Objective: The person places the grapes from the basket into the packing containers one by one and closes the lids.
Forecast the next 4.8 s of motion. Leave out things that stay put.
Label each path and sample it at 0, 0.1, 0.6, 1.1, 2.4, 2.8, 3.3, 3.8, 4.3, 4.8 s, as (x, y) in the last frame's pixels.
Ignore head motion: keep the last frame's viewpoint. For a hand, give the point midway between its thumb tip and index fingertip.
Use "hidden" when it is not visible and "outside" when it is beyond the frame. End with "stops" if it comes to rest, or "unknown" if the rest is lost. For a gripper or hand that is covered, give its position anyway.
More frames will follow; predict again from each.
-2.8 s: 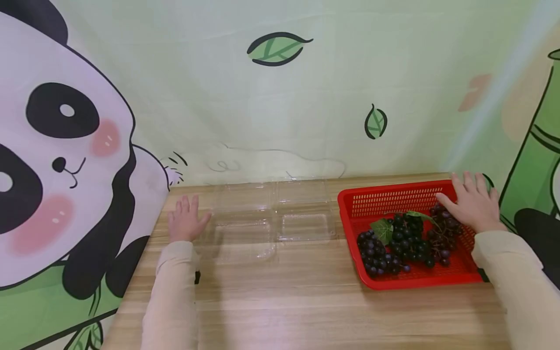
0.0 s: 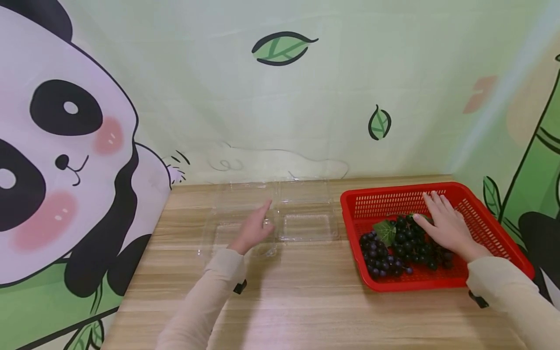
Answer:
left hand: (271, 209) (271, 210) (277, 217) (280, 219) (283, 223) (285, 224) (286, 223) (287, 222) (286, 217) (287, 215)
right hand: (404, 202) (403, 204) (395, 211) (388, 217) unknown

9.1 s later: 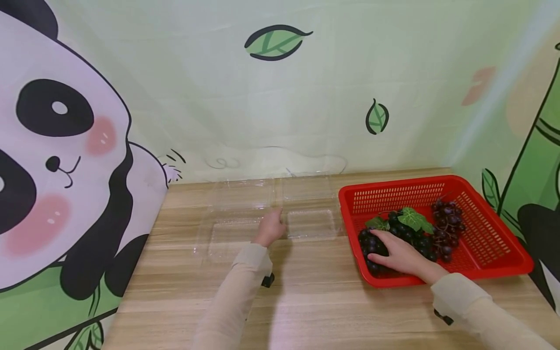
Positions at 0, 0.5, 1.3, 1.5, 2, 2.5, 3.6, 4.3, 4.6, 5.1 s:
right hand: (359, 237) (358, 237) (360, 233) (361, 230) (368, 222) (375, 219) (389, 217) stops

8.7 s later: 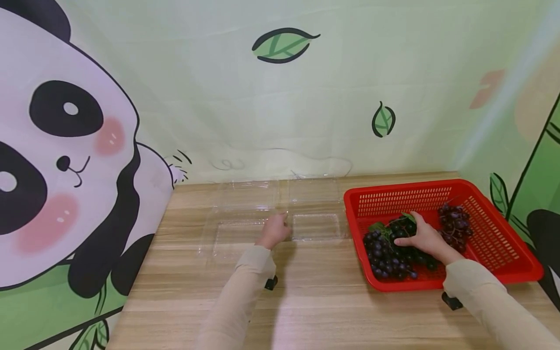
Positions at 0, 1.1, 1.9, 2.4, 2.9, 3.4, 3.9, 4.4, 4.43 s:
black grape bunch with green leaves: (409, 239) (410, 240) (411, 240) (412, 240) (413, 239) (417, 232) (418, 224) (419, 216) (419, 216)
right hand: (389, 221) (394, 223) (396, 220) (398, 219) (401, 217) (404, 210) (406, 201) (408, 195) (408, 194)

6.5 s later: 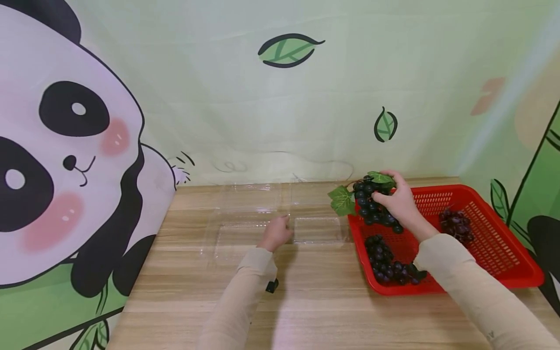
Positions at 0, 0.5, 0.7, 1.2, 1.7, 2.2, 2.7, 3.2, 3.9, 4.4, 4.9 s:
black grape bunch with green leaves: (374, 201) (355, 203) (349, 204) (335, 206) (325, 211) (320, 215) (320, 217) (318, 220) (316, 223) stops
right hand: (366, 182) (347, 183) (341, 184) (328, 188) (319, 192) (314, 195) (314, 198) (313, 201) (311, 203) stops

